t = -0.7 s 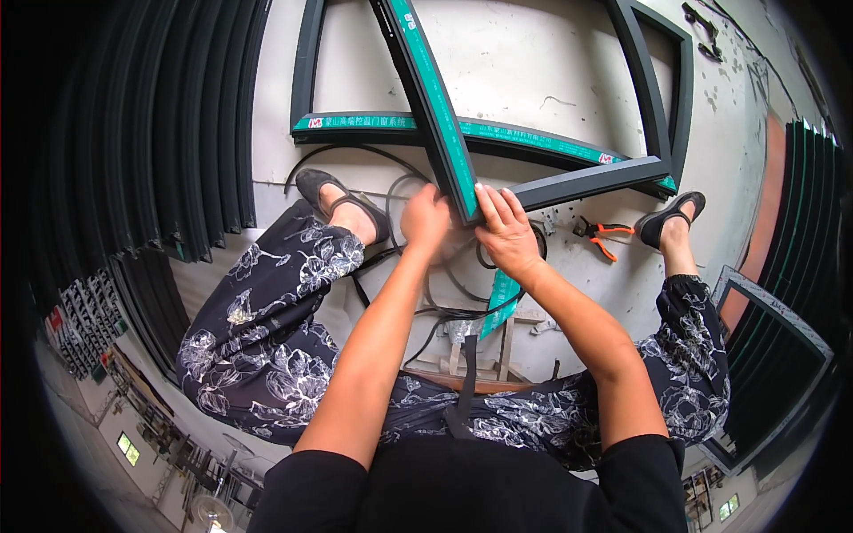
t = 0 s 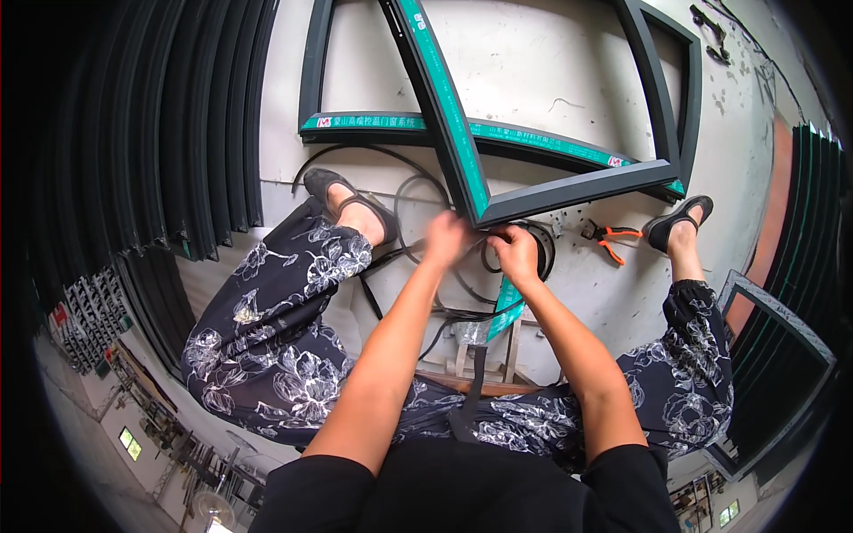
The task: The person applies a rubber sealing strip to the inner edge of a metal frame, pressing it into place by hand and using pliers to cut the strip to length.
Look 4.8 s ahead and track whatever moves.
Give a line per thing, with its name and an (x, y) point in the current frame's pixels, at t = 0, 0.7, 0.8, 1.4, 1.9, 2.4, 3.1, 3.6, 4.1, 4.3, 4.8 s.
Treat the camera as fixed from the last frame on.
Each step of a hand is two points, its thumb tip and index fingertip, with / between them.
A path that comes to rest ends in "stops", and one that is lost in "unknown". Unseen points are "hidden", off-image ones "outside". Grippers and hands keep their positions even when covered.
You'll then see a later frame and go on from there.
dark metal window frame with green tape: (580, 191) (580, 191) (580, 191) (580, 191) (508, 163) stops
long black rubber sealing strip: (482, 237) (485, 232) (483, 231) (490, 230) (510, 211) (521, 198) (523, 194) (553, 212) (664, 195) (619, 212) (480, 202)
left hand: (465, 220)/(468, 222) (471, 231)/(474, 230) (470, 230)/(471, 227) (475, 229)/(474, 222) (391, 183)/(397, 183) (401, 186)/(398, 181) (411, 193)/(407, 183) (415, 188)/(411, 176) (409, 189)/(404, 173) stops
right hand: (492, 239)/(494, 233) (495, 229)/(497, 222) (493, 228)/(494, 222) (495, 230)/(499, 223) (602, 238)/(609, 228) (596, 207)/(600, 204) (594, 203)/(602, 208) (690, 280)/(690, 258) unknown

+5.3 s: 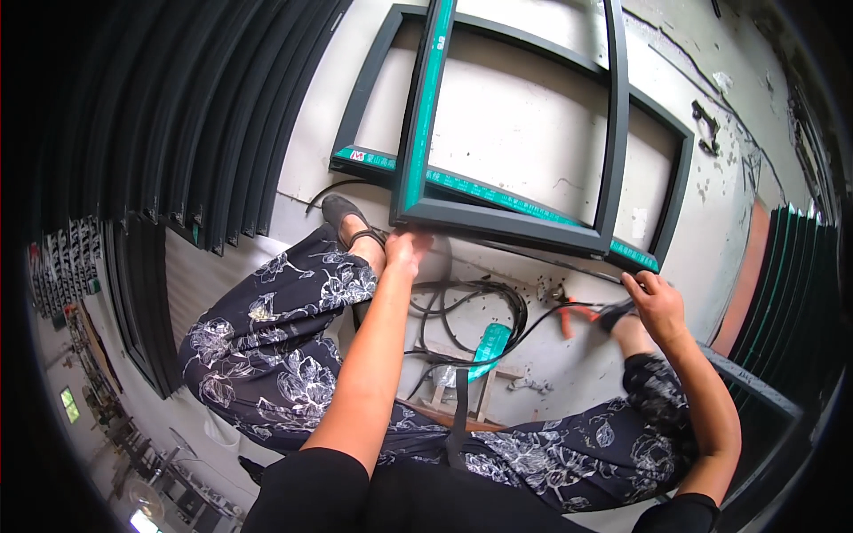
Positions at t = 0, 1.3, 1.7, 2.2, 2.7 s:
left hand: (415, 234)/(413, 221) (416, 244)/(414, 233) (427, 245)/(425, 232) (449, 249)/(446, 240) (476, 255)/(473, 244)
right hand: (636, 296)/(624, 277) (630, 273)/(627, 261) (625, 271)/(624, 261) stops

